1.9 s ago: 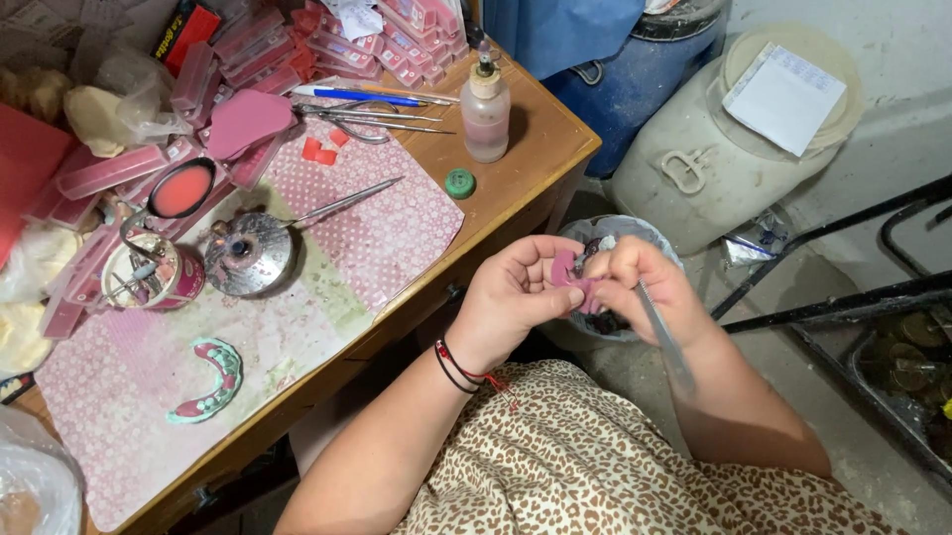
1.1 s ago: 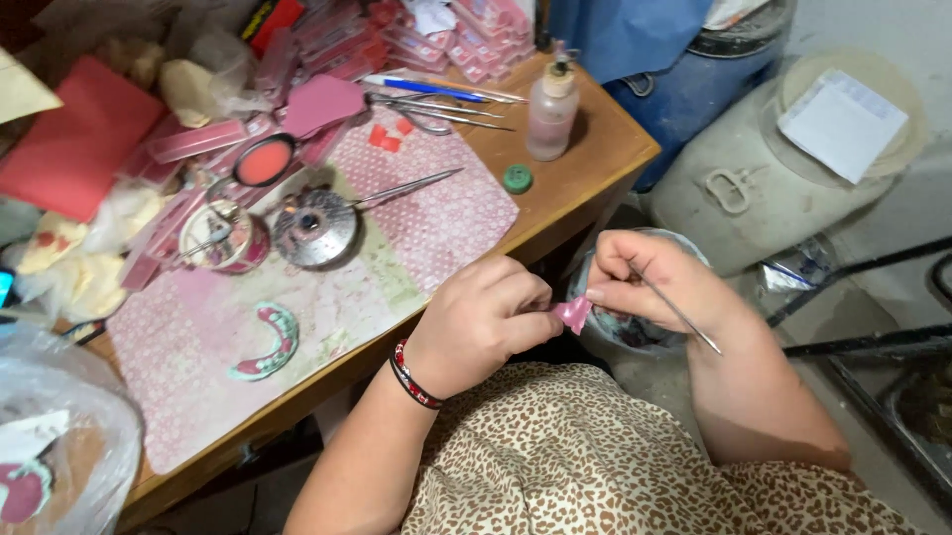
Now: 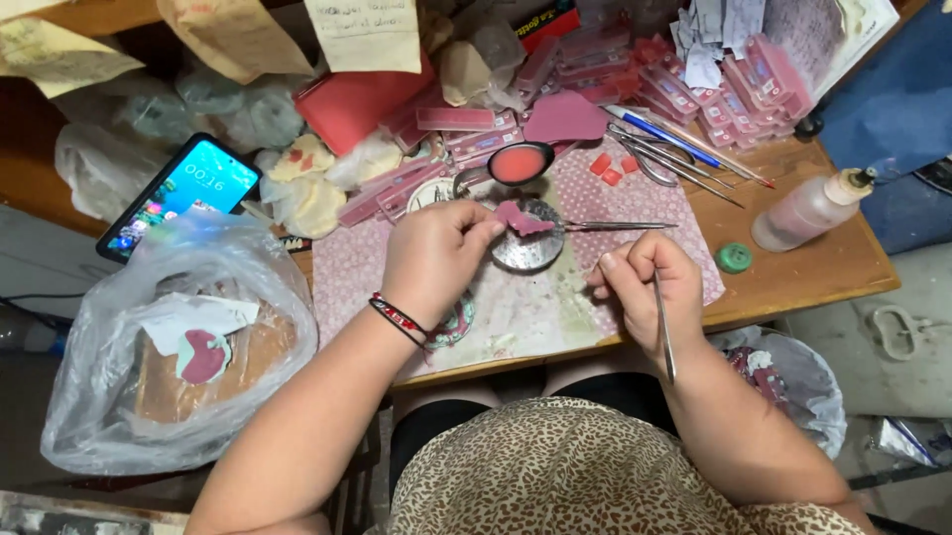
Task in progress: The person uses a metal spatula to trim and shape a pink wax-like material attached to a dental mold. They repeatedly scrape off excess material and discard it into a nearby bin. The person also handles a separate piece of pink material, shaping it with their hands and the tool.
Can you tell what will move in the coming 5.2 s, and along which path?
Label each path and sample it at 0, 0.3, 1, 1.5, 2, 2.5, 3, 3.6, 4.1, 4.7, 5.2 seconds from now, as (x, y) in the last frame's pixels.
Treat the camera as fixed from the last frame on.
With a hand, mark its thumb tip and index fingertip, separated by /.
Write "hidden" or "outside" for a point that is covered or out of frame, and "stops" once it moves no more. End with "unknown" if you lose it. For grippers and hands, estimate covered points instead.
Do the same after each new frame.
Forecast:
pink wax sheet piece: (522, 220) (522, 220) (508, 221) (535, 239) (506, 220) (506, 229) (515, 227) (513, 218) (523, 225) (534, 233) (535, 233)
flat-handled metal scalpel: (662, 315) (668, 322) (669, 325) (671, 328) (543, 407) (645, 370) (764, 417) (678, 316) (705, 311) (696, 289) (696, 288)
left hand: (498, 225)/(493, 228) (495, 224)/(493, 226) (480, 222)/(478, 225) (507, 240)/(509, 239) (480, 227)/(480, 222) (479, 235)/(479, 232) (490, 231)/(489, 232) (487, 225)/(490, 220) (497, 232)/(498, 227) (509, 235)/(510, 232) (508, 236)/(509, 231)
right hand: (603, 260)/(640, 292) (603, 263)/(642, 295) (605, 266)/(642, 296) (607, 268)/(645, 298) (501, 428)/(522, 363) (607, 358)/(669, 328) (750, 360)/(775, 378) (638, 262)/(633, 295) (687, 259)/(625, 247) (654, 248)/(671, 250) (648, 247)/(668, 249)

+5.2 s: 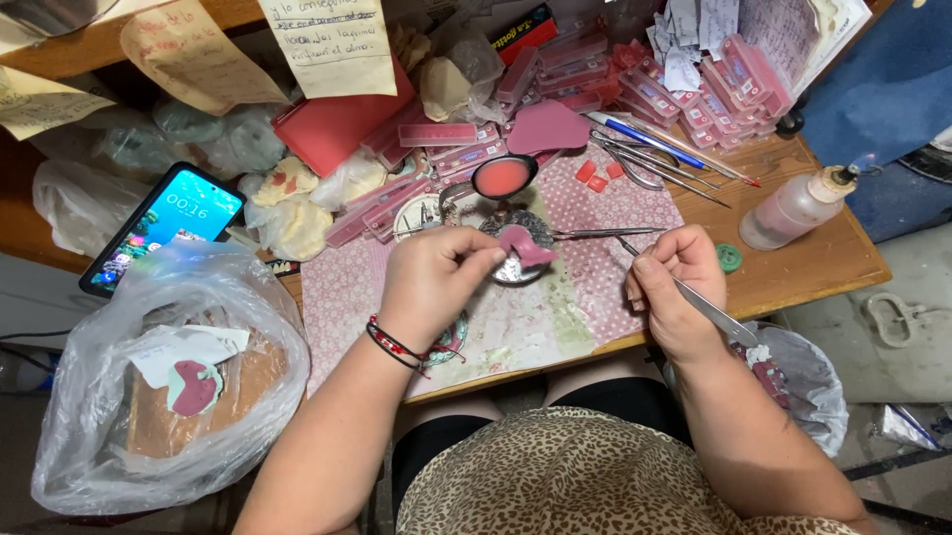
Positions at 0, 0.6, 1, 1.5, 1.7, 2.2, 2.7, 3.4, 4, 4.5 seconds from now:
pink wax sheet piece: (525, 247) (509, 238) (538, 261) (557, 306) (555, 313) (561, 311) (526, 244) (507, 233) (525, 245) (500, 230)
flat-handled metal scalpel: (690, 293) (690, 294) (696, 300) (661, 315) (648, 330) (653, 318) (669, 292) (684, 296) stops
left hand: (499, 251)/(500, 245) (485, 248)/(487, 244) (509, 260)/(510, 255) (548, 320)/(544, 299) (551, 312)/(545, 304) (536, 309)/(533, 307) (498, 245)/(495, 249) (481, 236)/(479, 240) (499, 245)/(496, 250) (474, 234)/(473, 239)
right hand: (640, 254)/(660, 255) (639, 255)/(659, 256) (653, 258)/(655, 252) (573, 301)/(625, 299) (564, 309)/(617, 315) (567, 302)/(619, 302) (626, 252)/(650, 286) (654, 245)/(632, 290) stops

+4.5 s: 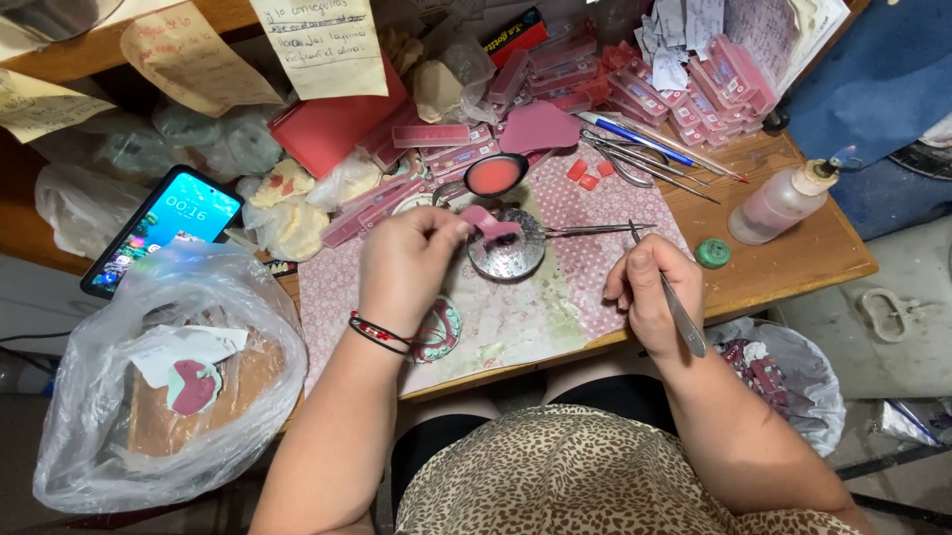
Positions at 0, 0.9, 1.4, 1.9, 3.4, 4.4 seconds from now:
pink wax sheet piece: (489, 224) (540, 304) (551, 311) (541, 305) (566, 312) (598, 284)
flat-handled metal scalpel: (668, 290) (627, 310) (637, 321) (673, 313) (640, 325) (702, 301)
left hand: (464, 228)/(464, 233) (542, 307)/(535, 295) (534, 298)/(529, 305) (519, 295)/(517, 298) (561, 302)/(556, 310) (611, 311)/(599, 291)
right hand: (636, 240)/(617, 288) (556, 306)/(604, 300) (582, 306)/(618, 277) (615, 283)/(587, 284) (572, 306)/(571, 298) (670, 288)/(663, 274)

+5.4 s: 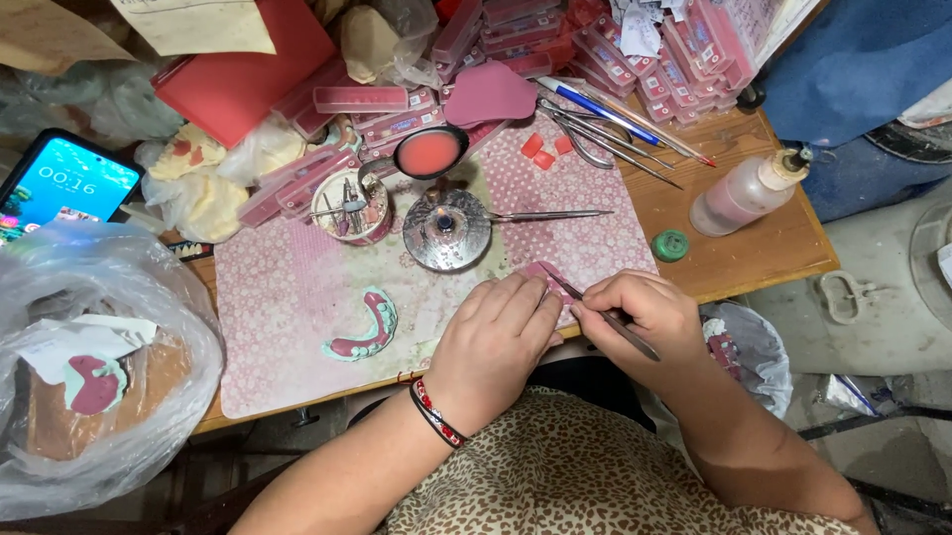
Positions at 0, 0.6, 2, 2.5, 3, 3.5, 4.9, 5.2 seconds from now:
pink wax sheet piece: (547, 279) (549, 281) (554, 284) (528, 340) (507, 351) (491, 361) (486, 345) (488, 344)
flat-handled metal scalpel: (607, 315) (612, 325) (680, 365) (626, 273) (590, 272) stops
left hand: (572, 330)/(557, 292) (576, 345)/(558, 291) (573, 348)/(556, 296) (537, 356)/(528, 354) (500, 375)/(501, 377) (478, 337)/(474, 333) stops
right hand: (581, 298)/(592, 309) (583, 312)/(598, 329) (645, 351)/(659, 364) (625, 304)/(613, 285) (525, 336)/(517, 322) (500, 343)/(502, 334) (490, 322)/(492, 321) (496, 321)/(496, 319)

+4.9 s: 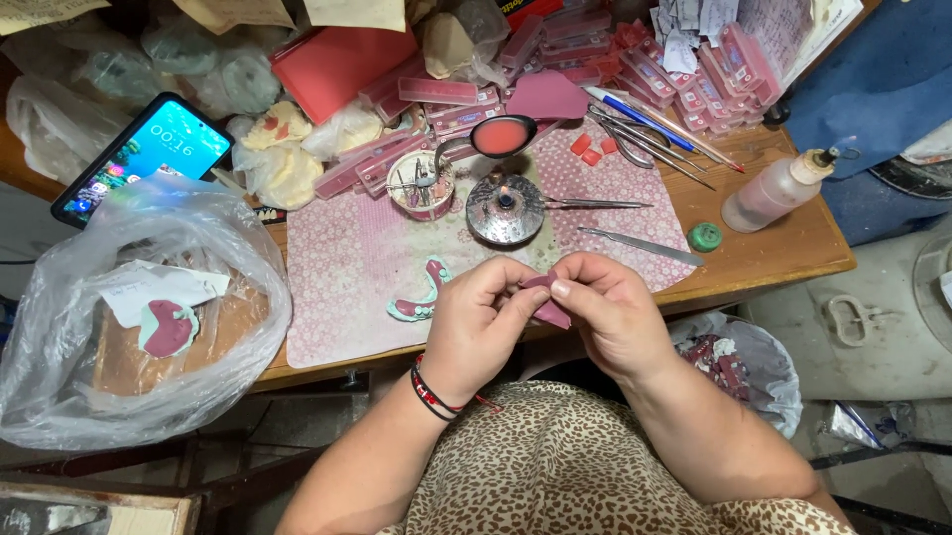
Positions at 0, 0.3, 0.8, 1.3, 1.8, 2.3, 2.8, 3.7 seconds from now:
pink wax sheet piece: (546, 302) (548, 300) (555, 300) (538, 285) (536, 287) (540, 289) (497, 283) (578, 294)
left hand: (542, 285)/(542, 288) (544, 283)/(545, 287) (550, 281)/(551, 283) (540, 276)/(535, 265) (543, 286)/(542, 287) (543, 285)/(550, 292) (499, 282)/(503, 275) (590, 319)/(594, 321)
right hand: (549, 284)/(548, 284) (554, 283)/(553, 282) (568, 281)/(564, 280) (560, 287)/(548, 291) (554, 296)/(553, 301) (567, 291)/(564, 296) (582, 263)/(589, 258) (698, 328)/(692, 312)

